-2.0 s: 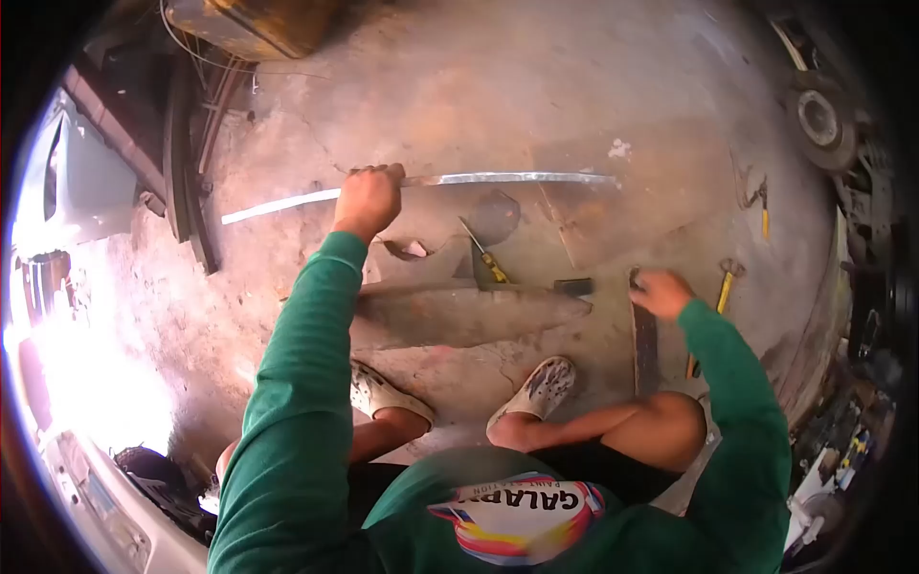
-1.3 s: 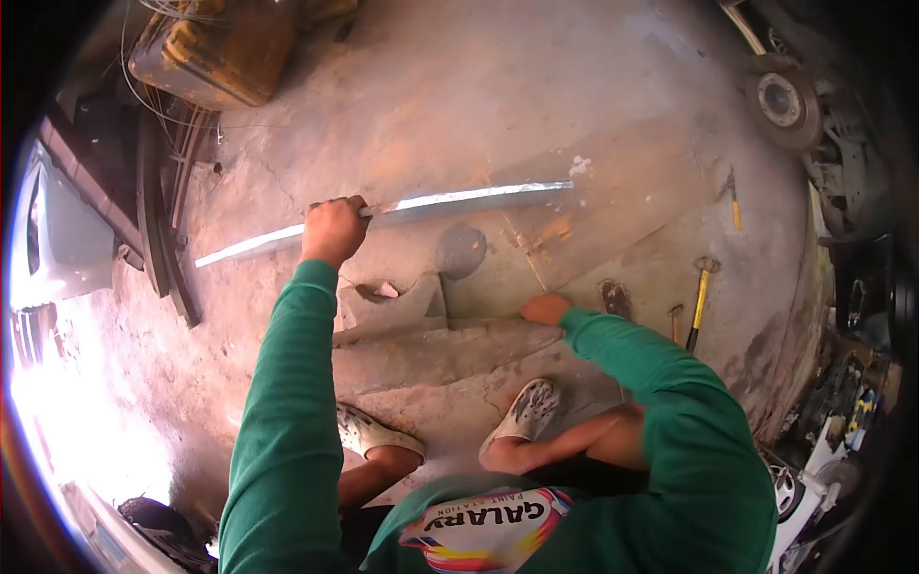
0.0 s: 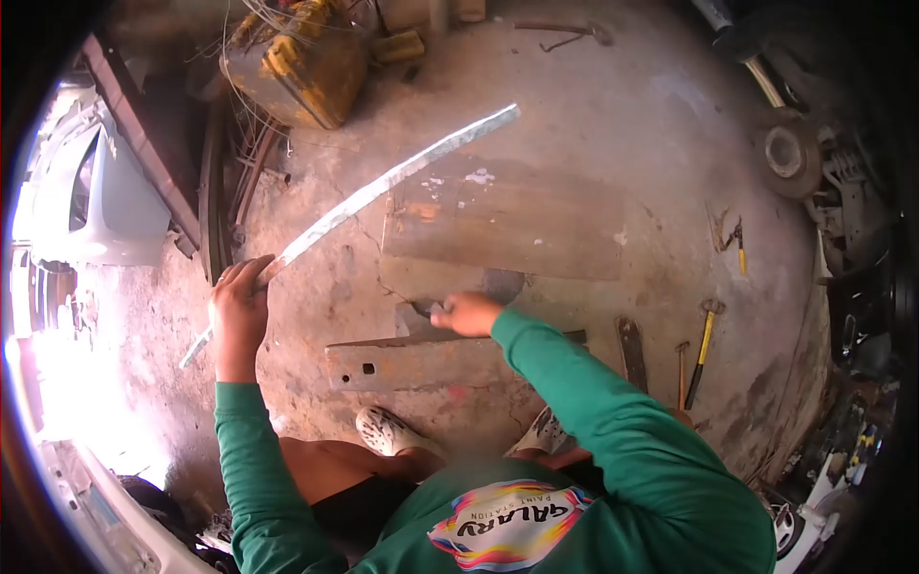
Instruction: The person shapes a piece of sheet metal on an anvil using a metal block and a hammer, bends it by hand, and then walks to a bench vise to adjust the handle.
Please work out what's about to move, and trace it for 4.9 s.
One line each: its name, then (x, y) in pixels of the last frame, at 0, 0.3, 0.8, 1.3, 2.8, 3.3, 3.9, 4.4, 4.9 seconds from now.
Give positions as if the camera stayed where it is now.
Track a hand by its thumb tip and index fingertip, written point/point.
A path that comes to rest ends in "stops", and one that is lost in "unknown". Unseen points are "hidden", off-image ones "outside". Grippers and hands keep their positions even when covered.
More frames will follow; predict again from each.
galvanized sheet metal panel: (309, 237) (303, 240) (287, 272) (285, 264) (292, 272) (296, 273) (306, 264) (295, 273) (278, 276)
rusty flat steel bar: (633, 356) (633, 356) (633, 356) (633, 356) (633, 356) (633, 356) (633, 356) (637, 339) (469, 264)
flat brown paint-stained sheet: (503, 222) (503, 222) (503, 222) (503, 222) (447, 239) stops
small wooden-handled hammer: (682, 373) (682, 373) (682, 373) (682, 373) (682, 373) (682, 373) (692, 352) (685, 363) (685, 363)
left hand: (257, 283)/(266, 257) (261, 275)/(266, 257) (261, 289)/(260, 273) (251, 293)/(251, 277) (255, 311)/(255, 294) (266, 295)/(267, 278) (258, 300)/(258, 285) (259, 300)/(260, 285) (246, 306)/(245, 290)
right hand: (434, 326)/(448, 305) (428, 393)/(410, 336) (429, 389)/(416, 344) (432, 385)/(428, 330) (544, 279)/(558, 257) (584, 337)/(589, 313) (656, 386)/(675, 362) (631, 394)/(652, 374) (531, 293)/(517, 266)

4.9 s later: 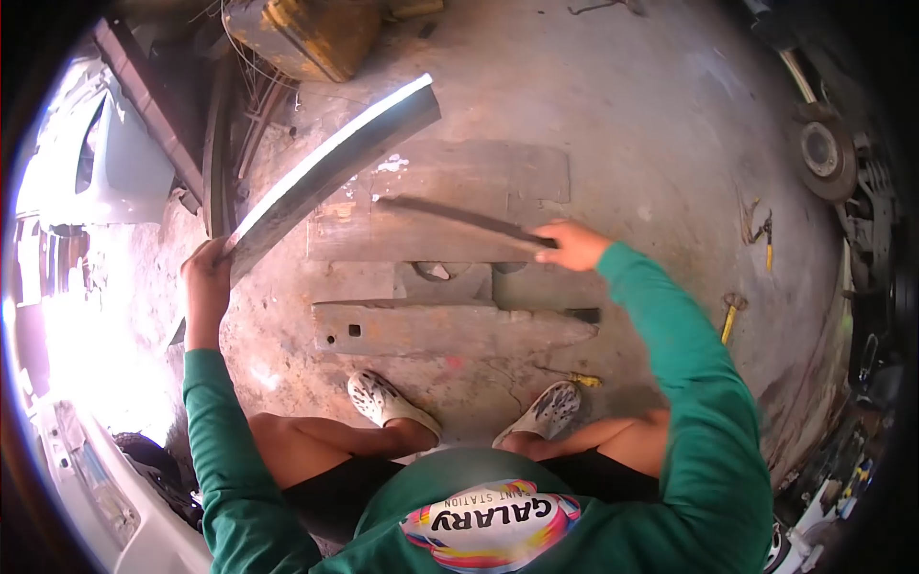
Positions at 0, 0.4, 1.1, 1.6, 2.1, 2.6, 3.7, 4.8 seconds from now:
galvanized sheet metal panel: (261, 227) (276, 241) (347, 219) (439, 222) (440, 231) (437, 235) (432, 236) (427, 236)
rusty flat steel bar: (467, 220) (411, 245) (420, 253) (510, 261) (510, 261) hidden hidden hidden
left hand: (226, 257)/(226, 241) (233, 276)/(234, 260) (292, 244)/(303, 228) (412, 232)/(422, 222) (417, 261)/(432, 239) (410, 257)/(428, 242) (414, 274)/(419, 242) (417, 281)/(410, 239)
right hand: (540, 260)/(527, 229) (487, 262)/(461, 249) (484, 272)/(462, 246) (577, 295)/(581, 259) (571, 281)/(575, 248) (577, 271)/(588, 262) (568, 253)/(580, 250) (564, 248)/(562, 260)

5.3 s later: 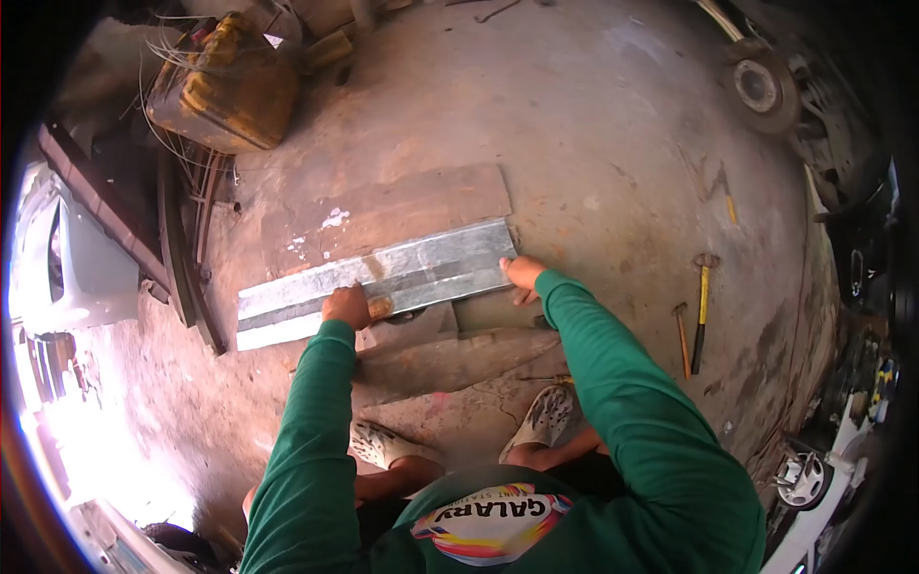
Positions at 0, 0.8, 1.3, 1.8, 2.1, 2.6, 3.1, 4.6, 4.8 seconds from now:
galvanized sheet metal panel: (372, 283) (351, 275) (349, 278) (351, 283) (355, 281) (364, 276) (365, 277) (354, 285) (352, 288)
rusty flat steel bar: hidden hidden hidden hidden hidden (493, 280) (510, 270) hidden hidden
left hand: (367, 314)/(357, 292) (331, 307)/(328, 289) (325, 312)/(325, 297) (334, 319)/(330, 303) (362, 315)/(365, 282) (412, 319)/(400, 262) (413, 316)/(399, 266) (391, 320)/(398, 275) (396, 316)/(397, 276)
right hand: (497, 264)/(510, 273) (491, 288)/(488, 259) (487, 284)/(483, 255) (492, 292)/(480, 259) (490, 292)/(478, 256) (515, 278)/(508, 257) (514, 289)/(510, 279) (490, 300)/(465, 267) (491, 298)/(465, 265)

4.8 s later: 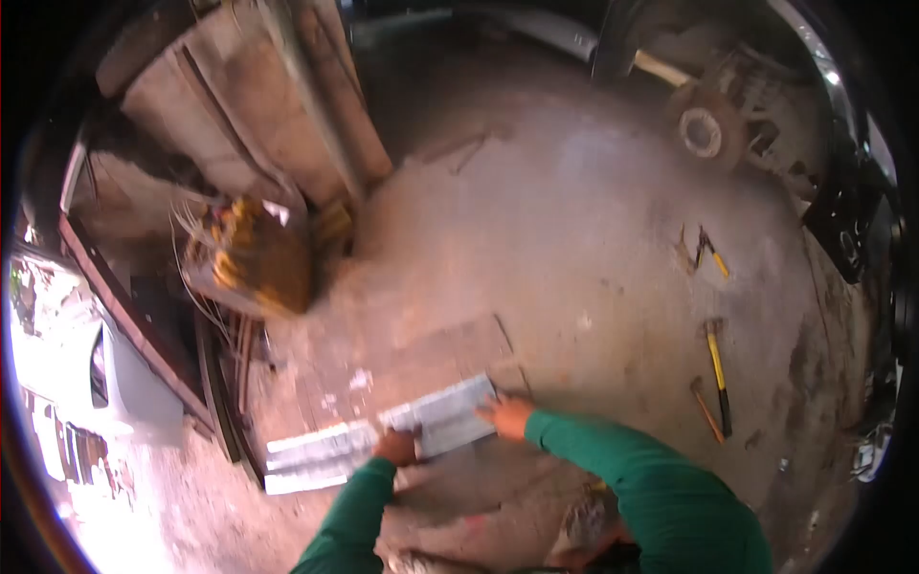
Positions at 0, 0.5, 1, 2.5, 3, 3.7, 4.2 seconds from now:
left hand: (422, 458)/(420, 424) (417, 461)/(415, 419) (426, 462)/(419, 422) (367, 465)/(373, 427) (372, 449)/(369, 426) (374, 469)/(371, 445) (359, 464)/(366, 434)
right hand: (502, 432)/(475, 408) (506, 419)/(470, 407) (504, 413)/(472, 400) (494, 419)/(469, 396) (496, 422)/(473, 398) (504, 411)/(473, 396) (501, 416)/(479, 383)

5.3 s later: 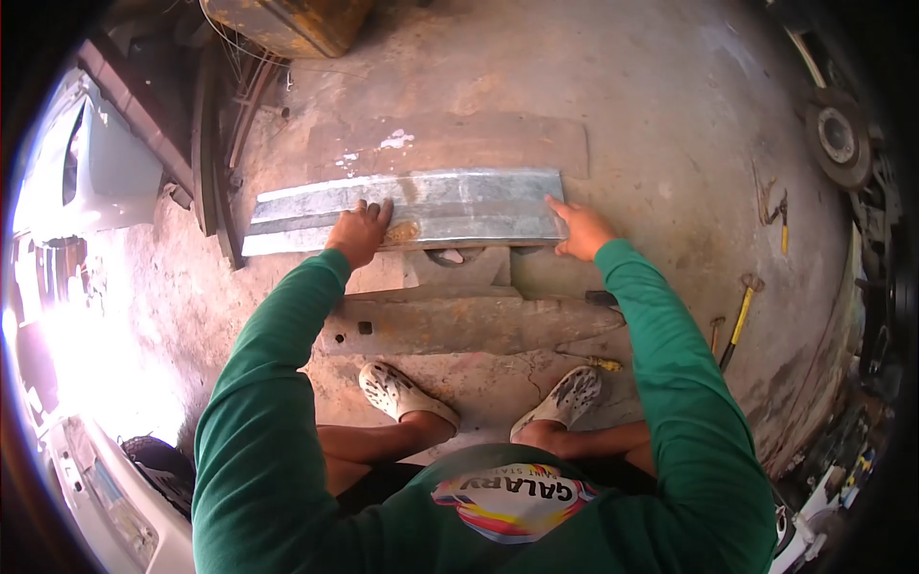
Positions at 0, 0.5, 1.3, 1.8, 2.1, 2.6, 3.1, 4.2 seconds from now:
galvanized sheet metal panel: (402, 210) (403, 214) (406, 224) (400, 223) (400, 223) (401, 219) (401, 215) (424, 208)
left hand: (372, 251)/(385, 202) (374, 240)/(381, 207) (372, 252)/(374, 227) (369, 242)/(375, 212) (369, 245)/(375, 212) (371, 248)/(381, 198) (374, 242)/(382, 194) (481, 258)/(465, 203)
right hand: (558, 250)/(548, 196) (562, 257)/(556, 205) (566, 256)/(557, 199) (566, 263)/(561, 201) (570, 254)/(568, 216) (573, 252)/(564, 215) (564, 257)/(564, 198) (590, 265)/(591, 226)

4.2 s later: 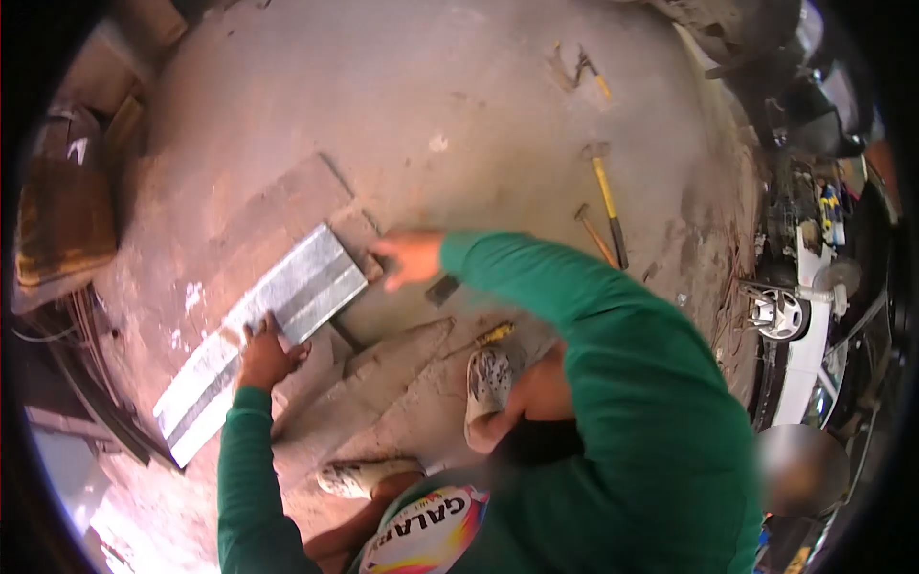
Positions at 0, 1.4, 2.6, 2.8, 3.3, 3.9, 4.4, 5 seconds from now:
galvanized sheet metal panel: (251, 330) (241, 350) stops
yellow-handled ball-peen hammer: (607, 201) (607, 201) (278, 304) (266, 340) (76, 250) (234, 142) (300, 276) (312, 277)
small dark metal block: (442, 290) (392, 238) (255, 313) (253, 317) (265, 311) (279, 292) stops
left hand: (307, 350)/(266, 312) (437, 233)/(419, 222) (244, 330)/(239, 318) (241, 332)/(238, 323) (247, 334)/(243, 327) (268, 313)/(258, 317) stops
right hand: (391, 289)/(373, 249) (514, 179)/(512, 156) (310, 378)/(281, 324) (294, 392)/(264, 355) (117, 445)/(57, 337) (230, 341)/(211, 275) (322, 304)/(337, 291) (336, 292)/(352, 282)

